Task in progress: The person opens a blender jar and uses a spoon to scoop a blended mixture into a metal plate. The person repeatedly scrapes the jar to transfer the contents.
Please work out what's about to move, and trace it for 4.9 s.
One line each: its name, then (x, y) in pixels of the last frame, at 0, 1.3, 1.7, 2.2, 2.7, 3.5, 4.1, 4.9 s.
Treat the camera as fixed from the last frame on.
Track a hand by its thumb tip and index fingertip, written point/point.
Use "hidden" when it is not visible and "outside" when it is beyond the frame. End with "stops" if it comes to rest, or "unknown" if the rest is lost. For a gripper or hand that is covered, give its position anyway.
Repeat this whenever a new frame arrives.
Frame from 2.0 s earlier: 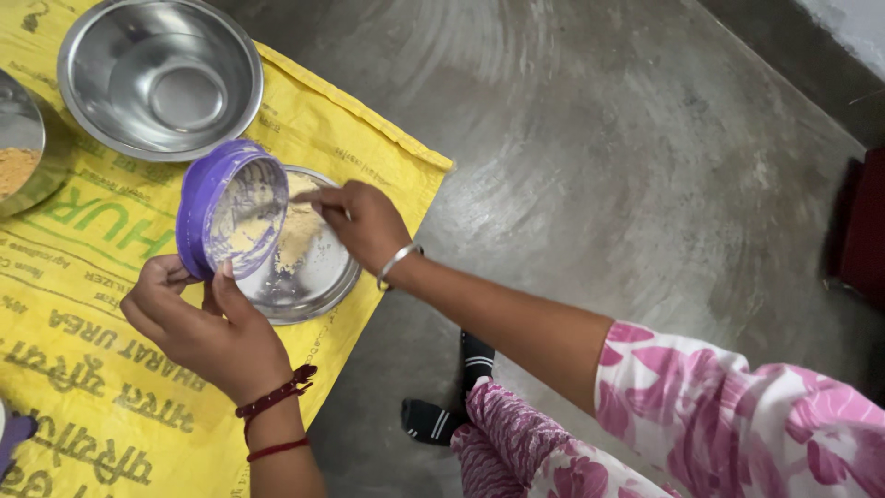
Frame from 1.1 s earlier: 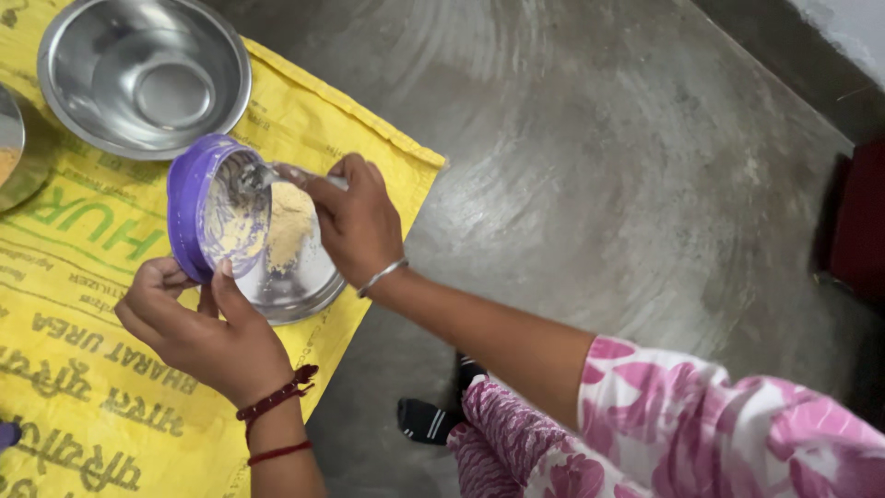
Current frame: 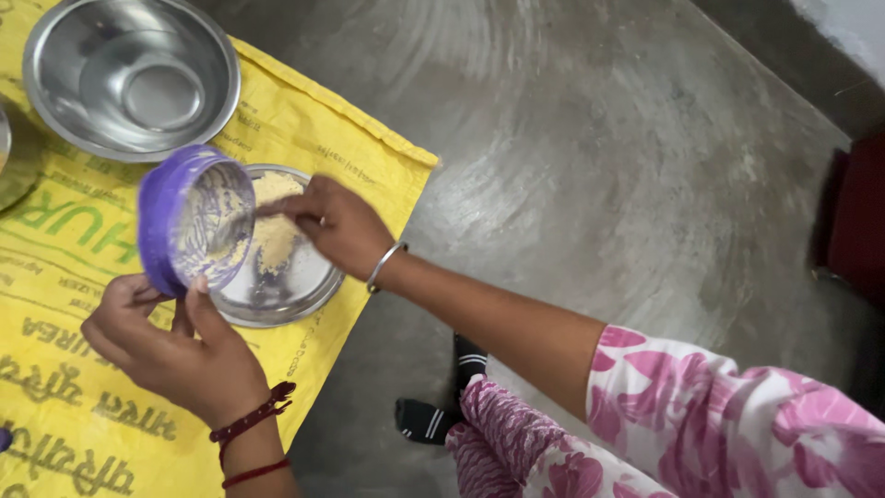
purple blender jar lid: (196, 221) (231, 224) (229, 231) (175, 247) (194, 247) (212, 263) (197, 259) (183, 253)
metal spoon: (250, 214) (293, 223) (297, 224) (260, 238) (271, 227) (269, 238) (206, 232) (239, 207)
left hand: (198, 291)/(150, 287) (230, 287)/(204, 273) (227, 280)/(200, 268) (187, 299)/(147, 310) (195, 298)/(162, 314) (210, 308)/(173, 305) (204, 309)/(170, 314) (180, 311)/(135, 306)
right hand: (285, 221)/(250, 207) (288, 234)/(279, 219) (283, 235)/(273, 224) (274, 242)/(248, 224) (301, 239)/(300, 235) (286, 229)/(277, 236) (245, 227)/(227, 224) (289, 230)/(256, 213)

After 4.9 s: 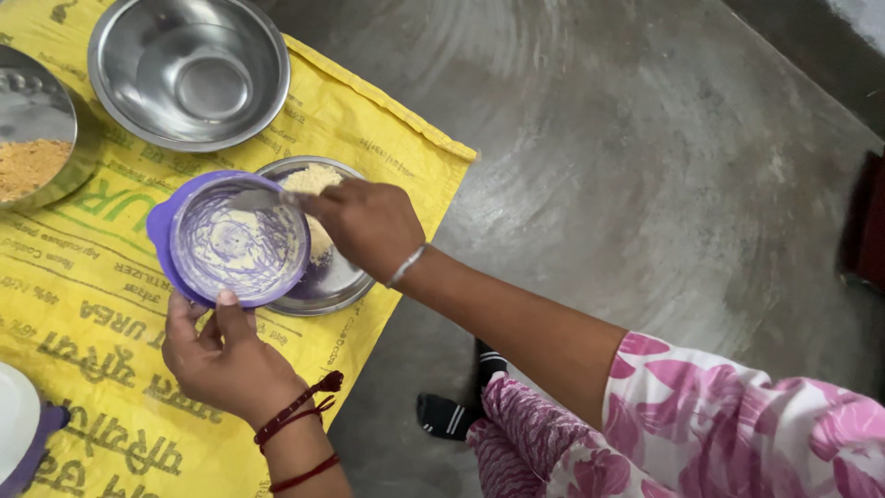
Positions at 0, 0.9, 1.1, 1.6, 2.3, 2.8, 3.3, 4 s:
metal spoon: (286, 198) (284, 223) (268, 189) (254, 239) (244, 209) (293, 234) (281, 165) (287, 205)
left hand: (229, 297)/(187, 291) (222, 296)/(181, 290) (223, 295)/(183, 290) (214, 295)/(173, 282) (221, 290)/(177, 272) (223, 287)/(183, 270) (223, 285)/(180, 263) (230, 289)/(195, 268)
right hand: (332, 221)/(301, 203) (321, 228)/(293, 216) (320, 211)/(288, 198) (294, 237)/(269, 228) (304, 220)/(275, 211) (320, 237)/(291, 228) (306, 190)/(292, 174) (343, 230)/(291, 210)

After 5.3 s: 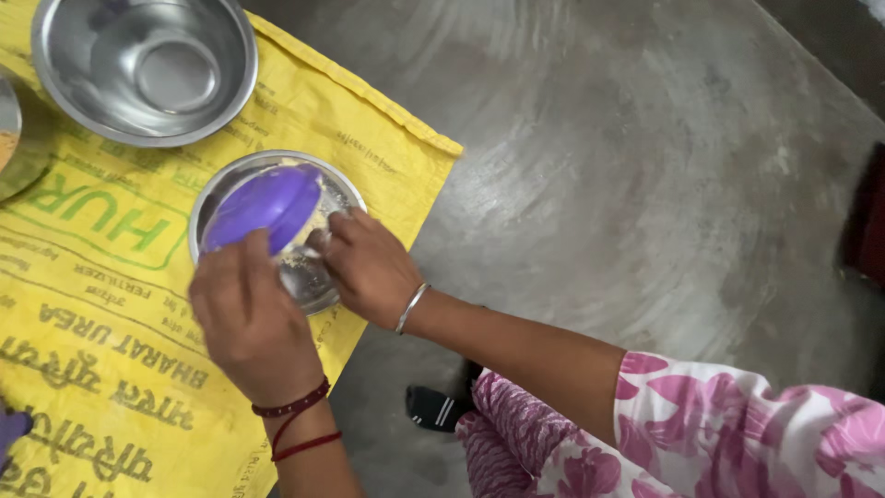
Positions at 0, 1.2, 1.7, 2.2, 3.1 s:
purple blender jar lid: (261, 212) (214, 234) (186, 261) (161, 317) (172, 316)
metal spoon: (304, 252) (279, 265) (309, 243) (323, 270) (324, 293)
left hand: (262, 264)/(253, 243) (204, 292)/(168, 279) (181, 324)/(164, 330) (172, 376)/(181, 363) (183, 373)/(185, 370)
right hand: (319, 267)/(309, 247) (314, 269)/(302, 263) (333, 261)/(337, 271) (337, 281)/(348, 305) (364, 278)/(386, 291)

